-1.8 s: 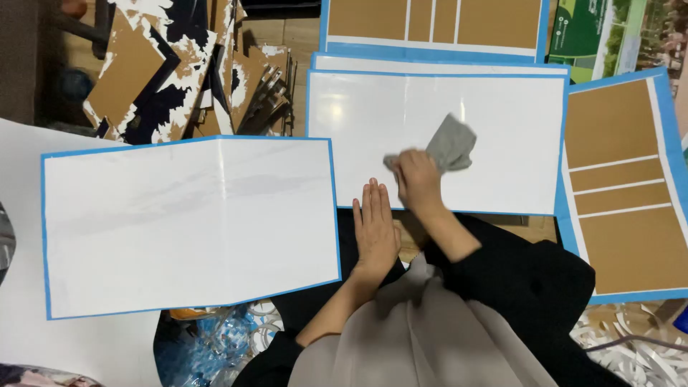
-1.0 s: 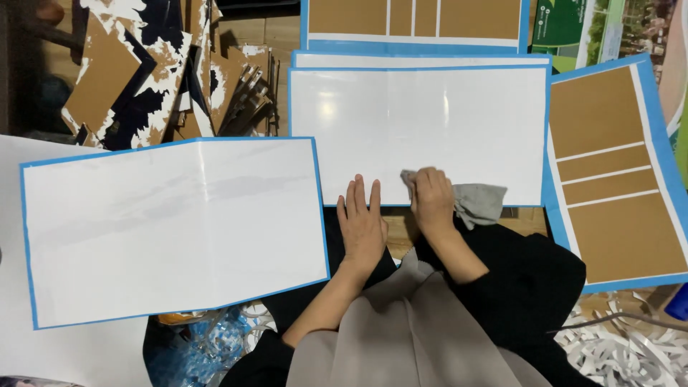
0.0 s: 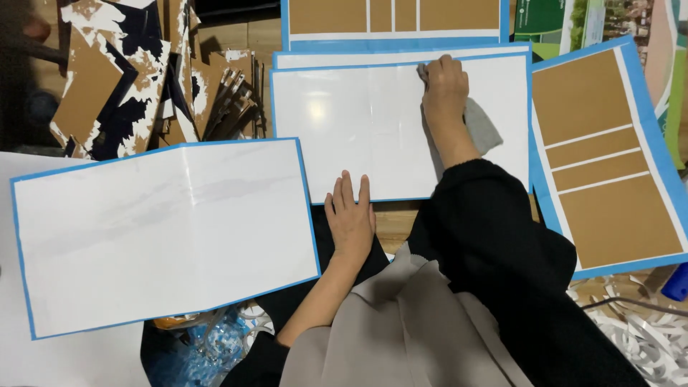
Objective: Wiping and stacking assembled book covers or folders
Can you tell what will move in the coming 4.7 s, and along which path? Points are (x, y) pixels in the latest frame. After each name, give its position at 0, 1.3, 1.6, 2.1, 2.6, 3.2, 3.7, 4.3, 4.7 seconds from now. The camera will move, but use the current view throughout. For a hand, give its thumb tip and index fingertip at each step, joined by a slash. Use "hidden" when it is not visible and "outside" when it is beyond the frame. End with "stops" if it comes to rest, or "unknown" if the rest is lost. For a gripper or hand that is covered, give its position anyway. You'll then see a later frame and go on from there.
grey wiping cloth: (476, 125) (415, 238) stops
blue cover with brown cardboard panels: (598, 157) (598, 157) (598, 157) outside (483, 86) (409, 123) (392, 126) (405, 128) (405, 128)
creased white cover with blue border: (170, 234) (170, 234) (170, 234) (170, 234) (170, 234) (163, 215) (169, 201) stops
glue roller with blue handle: (677, 279) (677, 279) (677, 279) (677, 279) (677, 279) (677, 279) (677, 279) (677, 279) outside
left hand: (368, 203)/(365, 177) (379, 215)/(377, 183) (373, 221)/(370, 187) (390, 252)/(394, 228) (252, 327)/(205, 336) (180, 282)/(187, 261) (341, 291)/(354, 271) (449, 206)/(460, 157) (457, 205)/(465, 154)
right hand: (441, 78)/(431, 76) (493, 198)/(489, 199) (637, 242)/(651, 268) outside (626, 117)/(649, 99) (529, 116)/(557, 98) (509, 117)/(533, 98) (604, 147)/(610, 145) (682, 248)/outside

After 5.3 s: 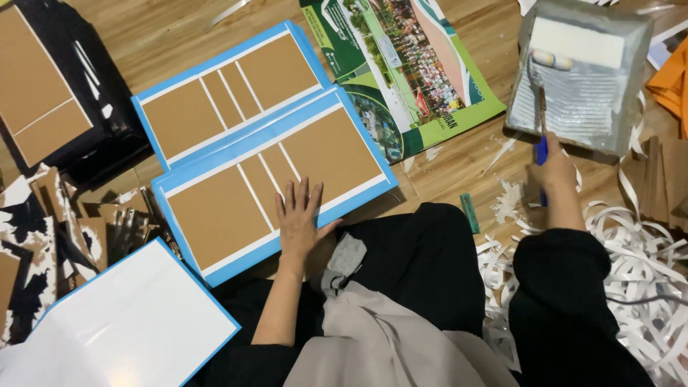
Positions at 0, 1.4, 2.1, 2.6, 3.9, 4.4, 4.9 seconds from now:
glue roller with blue handle: (542, 124) (377, 70) (408, 136) (381, 21) (493, 126) (605, 91) (594, 108)
left hand: (341, 219)/(320, 184) (336, 212)/(314, 177) (333, 214)/(313, 180) (333, 210)/(314, 177) (391, 181)/(379, 161) (417, 179)/(406, 152) (416, 187)/(403, 155)
right hand: (531, 166)/(545, 135) (392, 110)/(386, 87) (421, 183)/(417, 156) (395, 55)/(391, 34) (515, 177)/(509, 139) (603, 139)/(619, 108) (593, 152)/(599, 118)

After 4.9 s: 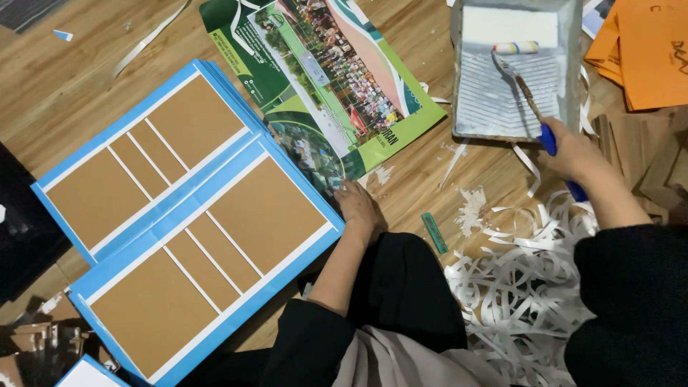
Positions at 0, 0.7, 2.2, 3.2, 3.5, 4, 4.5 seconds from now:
glue roller with blue handle: (534, 110) (436, 146) (441, 175) (403, 155) (419, 193) (371, 172) (391, 203)
left hand: (374, 212)/(354, 181) (367, 201)/(349, 182) (356, 195)/(348, 181) (362, 202)/(350, 184) (367, 207)/(350, 182) (363, 200)/(350, 184) (359, 196)/(353, 183)
right hand: (541, 158)/(542, 119) (470, 193)/(458, 159) (471, 227)/(465, 192) (426, 205)/(417, 171) (449, 254)/(442, 213) (402, 209)/(389, 183) (446, 253)/(421, 219)

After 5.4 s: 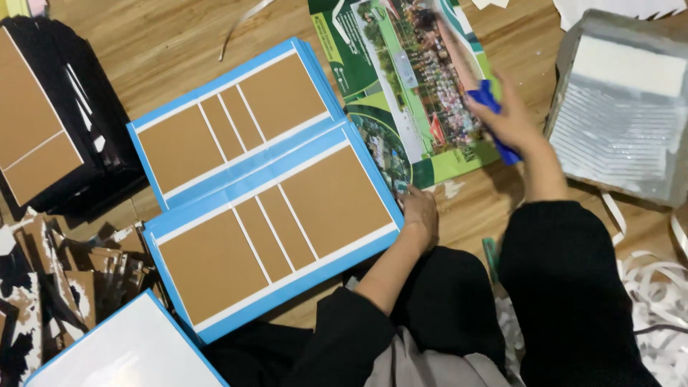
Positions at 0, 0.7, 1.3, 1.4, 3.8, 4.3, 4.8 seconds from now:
glue roller with blue handle: (471, 70) (576, 191) stops
green printed sheet with white back: (414, 91) (414, 91) (413, 100) (415, 100) (274, 158) (308, 200) (294, 201)
left hand: (434, 234)/(425, 194) (437, 286)/(441, 262) (417, 226)/(411, 206) (418, 225)/(411, 205) (82, 283)/(85, 297) (160, 267)/(162, 285) (153, 269)/(161, 274)
right hand: (468, 104)/(492, 68) (472, 171)/(473, 166) (410, 157)/(410, 154) (412, 155)/(413, 153) unknown

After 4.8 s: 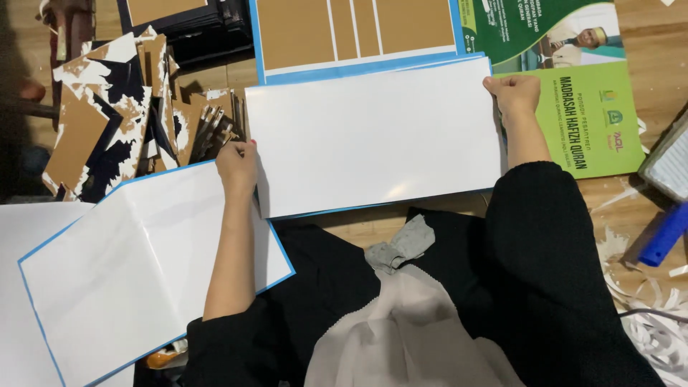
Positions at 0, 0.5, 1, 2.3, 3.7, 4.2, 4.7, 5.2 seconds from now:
right hand: (489, 79)/(495, 84) (487, 83)/(497, 89) (483, 82)/(496, 92) (484, 82)/(498, 92) (459, 122)/(481, 97) (425, 154)/(448, 126) (308, 208)/(302, 172) (290, 228)/(271, 197)

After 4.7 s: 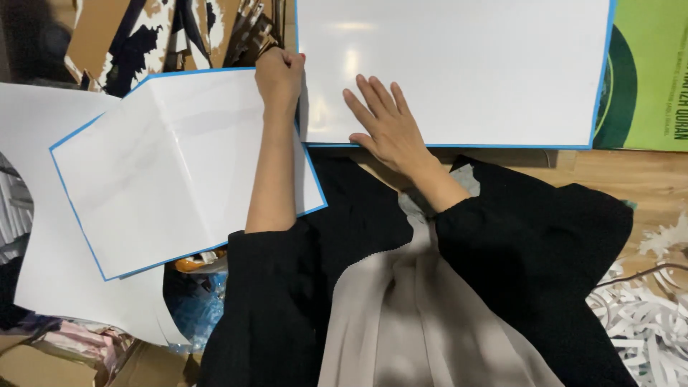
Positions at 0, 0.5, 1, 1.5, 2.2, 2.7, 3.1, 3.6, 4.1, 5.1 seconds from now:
grey wiping cloth: (464, 181) (464, 181) (464, 181) (464, 181) (464, 181) (432, 196) (528, 190) (430, 133) (561, 51) outside
left hand: (296, 54)/(292, 70) (300, 52)/(290, 49) (293, 48)/(272, 4) (406, 66)/(374, 27) (396, 125)/(357, 92) (421, 196)/(406, 158) (426, 186)/(430, 164) (354, 137)/(345, 114) (378, 131)/(369, 111) (433, 140)/(405, 95)
right hand: (347, 137)/(346, 92) (324, 157)/(308, 117) (327, 158)/(306, 124) (497, 68)/(544, 32) (574, 71)/(588, 53) (449, 182)/(447, 165) (564, 156)/(566, 149) (401, 119)/(402, 99) (505, 76)/(526, 35) (553, 1)/outside

